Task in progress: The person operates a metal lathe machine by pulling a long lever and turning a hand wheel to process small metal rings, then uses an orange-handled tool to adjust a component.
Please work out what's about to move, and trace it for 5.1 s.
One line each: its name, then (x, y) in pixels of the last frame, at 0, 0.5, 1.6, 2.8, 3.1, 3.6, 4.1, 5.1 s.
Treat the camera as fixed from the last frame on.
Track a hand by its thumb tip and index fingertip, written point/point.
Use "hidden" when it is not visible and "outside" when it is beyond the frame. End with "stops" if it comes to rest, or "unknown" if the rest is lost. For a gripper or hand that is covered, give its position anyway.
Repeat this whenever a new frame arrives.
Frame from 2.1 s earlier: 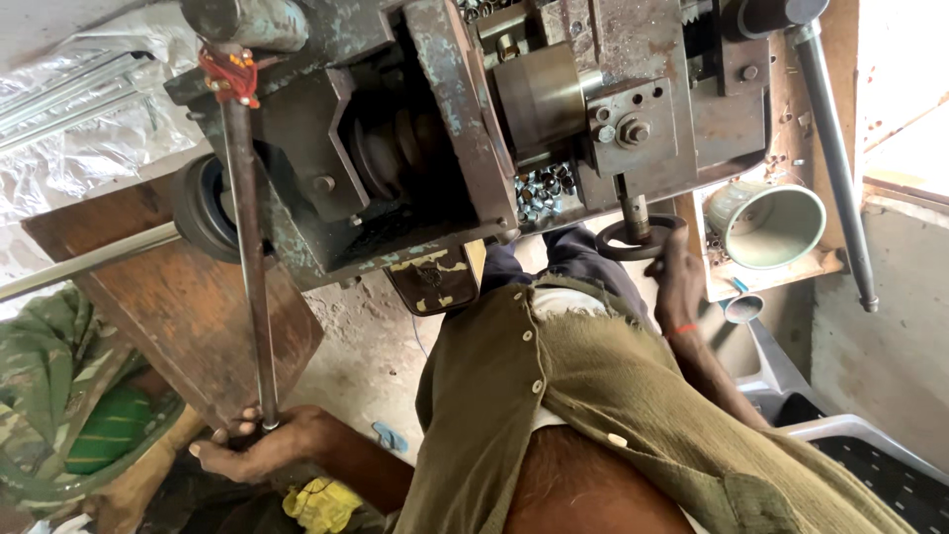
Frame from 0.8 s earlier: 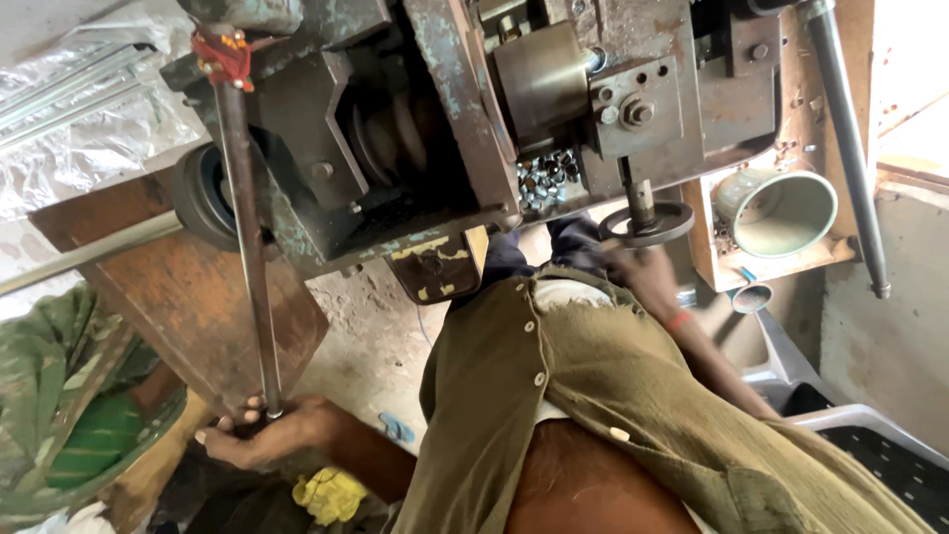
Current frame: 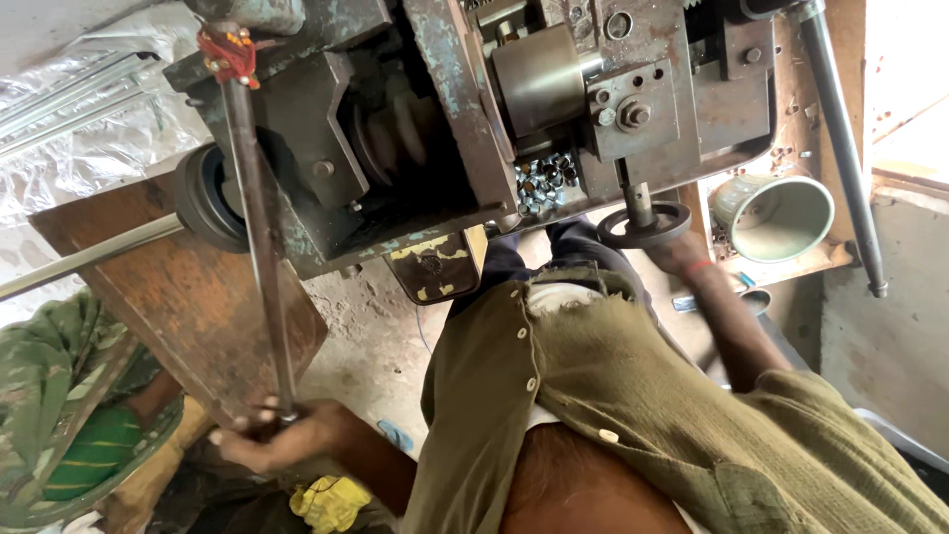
left hand: (212, 448)/(238, 425) (195, 443)/(226, 432) (199, 447)/(227, 431) (197, 444)/(226, 427) (193, 446)/(222, 430) (201, 447)/(228, 431) (201, 444)/(228, 428) (258, 415)/(218, 447)
right hand: (621, 236)/(621, 235) (616, 242)/(614, 244) (719, 205)/(682, 241) (639, 252)/(633, 251) (610, 244)/(610, 247) (720, 209)/(680, 250) (726, 200)/(687, 240) (637, 233)/(626, 231)

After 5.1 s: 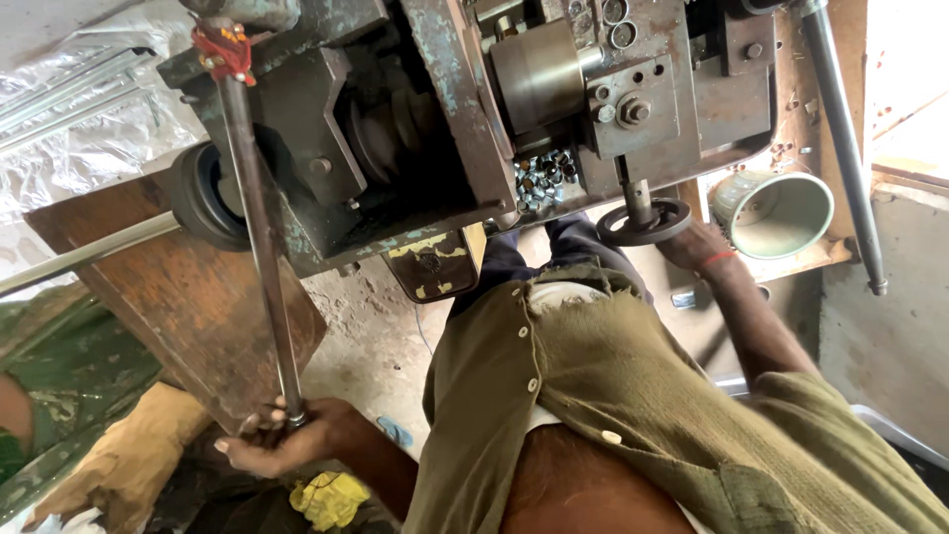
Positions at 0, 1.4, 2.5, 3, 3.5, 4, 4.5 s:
left hand: (258, 411)/(218, 444) (196, 444)/(226, 422) (223, 438)/(220, 426) (217, 447)/(220, 427) (193, 447)/(227, 426) stops
right hand: (638, 228)/(628, 227) (727, 197)/(689, 235) (620, 235)/(616, 232) (662, 245)/(657, 235) (704, 206)/(665, 227) (728, 198)/(693, 236) (641, 235)/(633, 247)

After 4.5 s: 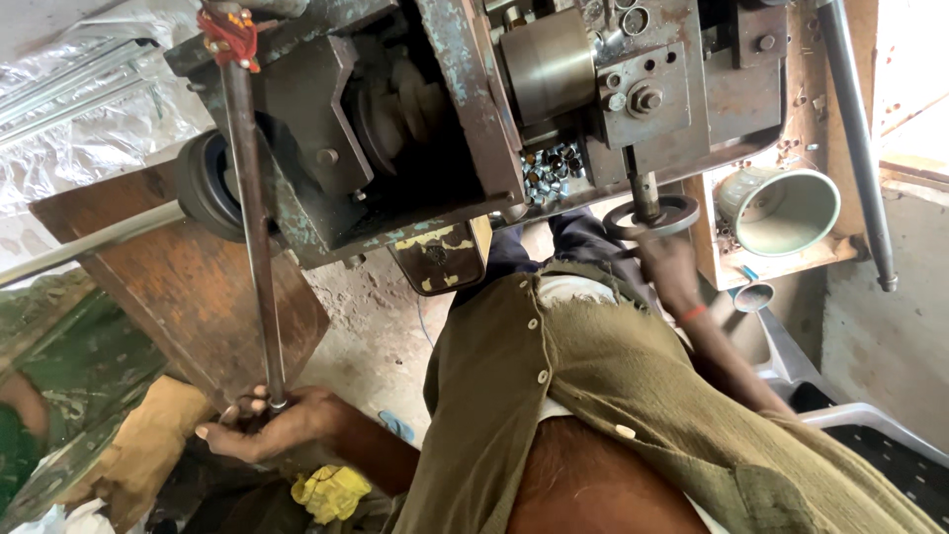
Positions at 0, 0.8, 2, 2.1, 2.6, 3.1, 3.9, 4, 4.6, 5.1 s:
left hand: (198, 441)/(231, 419) (233, 428)/(236, 418) (199, 440)/(231, 419) stops
right hand: (646, 232)/(638, 244) (644, 224)/(645, 214) (735, 197)/(697, 234) (735, 195)/(696, 232) (625, 236)/(622, 245) (614, 244)/(611, 250) (626, 238)/(621, 240) (652, 235)/(639, 253) (739, 193)/(700, 231) (672, 222)/(652, 238)

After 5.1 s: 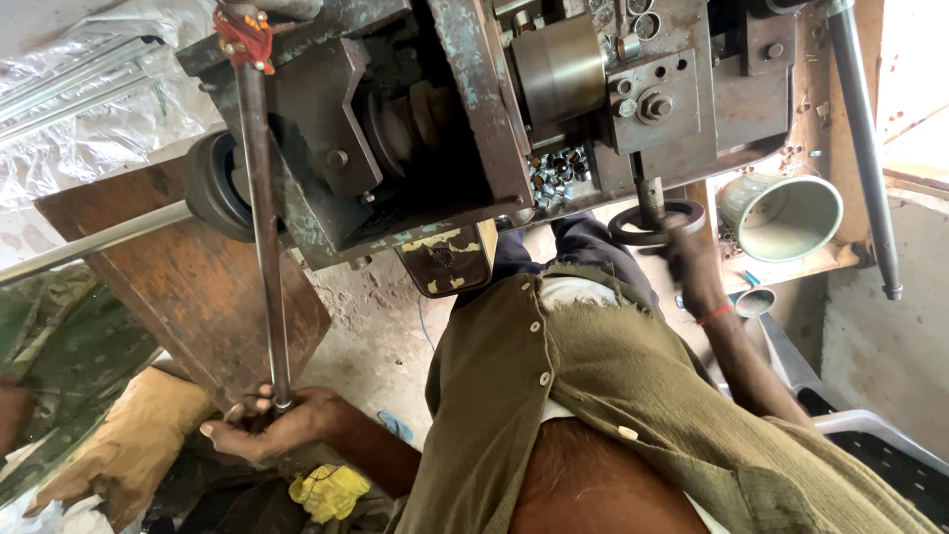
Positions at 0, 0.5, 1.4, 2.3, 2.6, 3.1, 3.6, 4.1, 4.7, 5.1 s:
left hand: (206, 438)/(234, 413) (204, 441)/(226, 421) (197, 436)/(230, 418) (203, 440)/(231, 416) (203, 439)/(234, 416) (205, 435)/(225, 415) (198, 432)/(231, 414) (219, 435)/(224, 413) (210, 438)/(232, 413) (231, 424)/(208, 415)
right hand: (674, 223)/(653, 239) (652, 259)/(636, 259) (626, 241)/(622, 251) (736, 195)/(683, 205) (632, 238)/(630, 249) (636, 250)/(621, 254) (632, 247)/(625, 247) (691, 216)/(667, 243) (744, 195)/(702, 229) (674, 224)/(650, 242)

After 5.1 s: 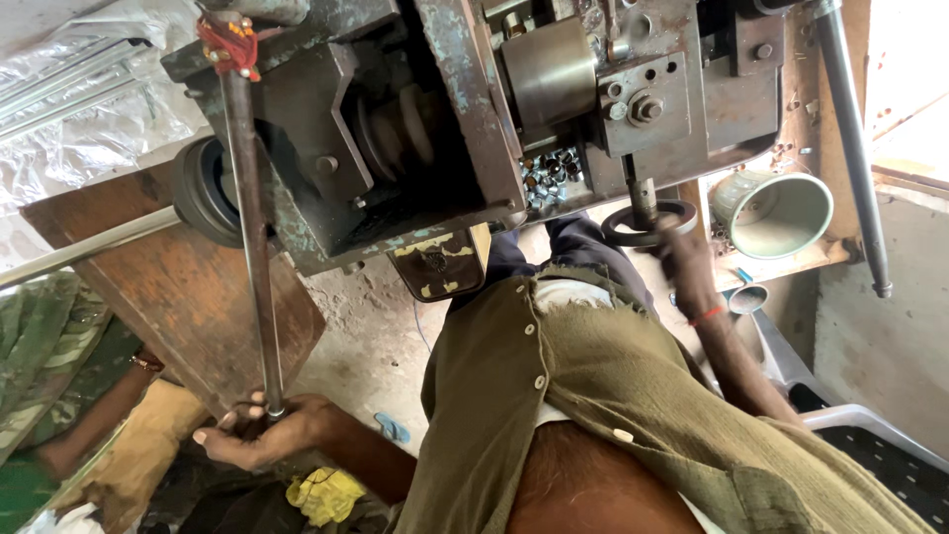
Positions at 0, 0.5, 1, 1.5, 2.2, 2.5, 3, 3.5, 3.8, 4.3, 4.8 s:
left hand: (228, 433)/(203, 424) (203, 445)/(195, 445) (193, 451)/(227, 427) (198, 452)/(232, 427) (244, 420)/(204, 432) (203, 447)/(230, 423) (240, 421)/(202, 434) (202, 449)/(231, 425) (199, 449)/(225, 426) (198, 444)/(232, 425) (239, 405)/(198, 438)
right hand: (669, 226)/(646, 243) (644, 257)/(629, 261) (632, 247)/(616, 237) (661, 230)/(648, 250) (732, 194)/(684, 218) (702, 207)/(665, 228) (664, 245)/(648, 258) (631, 241)/(626, 244) (641, 233)/(639, 228) (723, 200)/(679, 216) (729, 193)/(675, 206)

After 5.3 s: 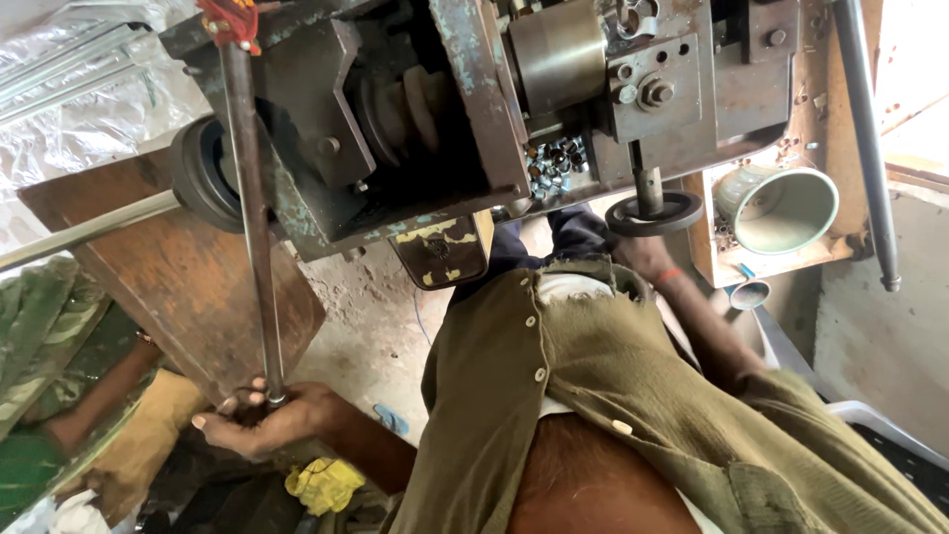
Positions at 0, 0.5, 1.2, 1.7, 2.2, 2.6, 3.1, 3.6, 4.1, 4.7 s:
left hand: (199, 431)/(228, 414) (225, 436)/(213, 437) (231, 411)/(212, 419) (226, 414)/(221, 411) (197, 433)/(231, 411) (200, 431)/(228, 410) (249, 403)/(207, 428) (189, 434)/(222, 415) (200, 436)/(232, 414) (197, 435)/(229, 413)
right hand: (613, 227)/(613, 229) (640, 223)/(642, 217) (627, 242)/(623, 246) (739, 199)/(690, 229) (737, 193)/(680, 208) (646, 221)/(639, 224) (652, 224)/(651, 223) (646, 224)/(641, 218) (734, 200)/(686, 221) (741, 195)/(691, 197)

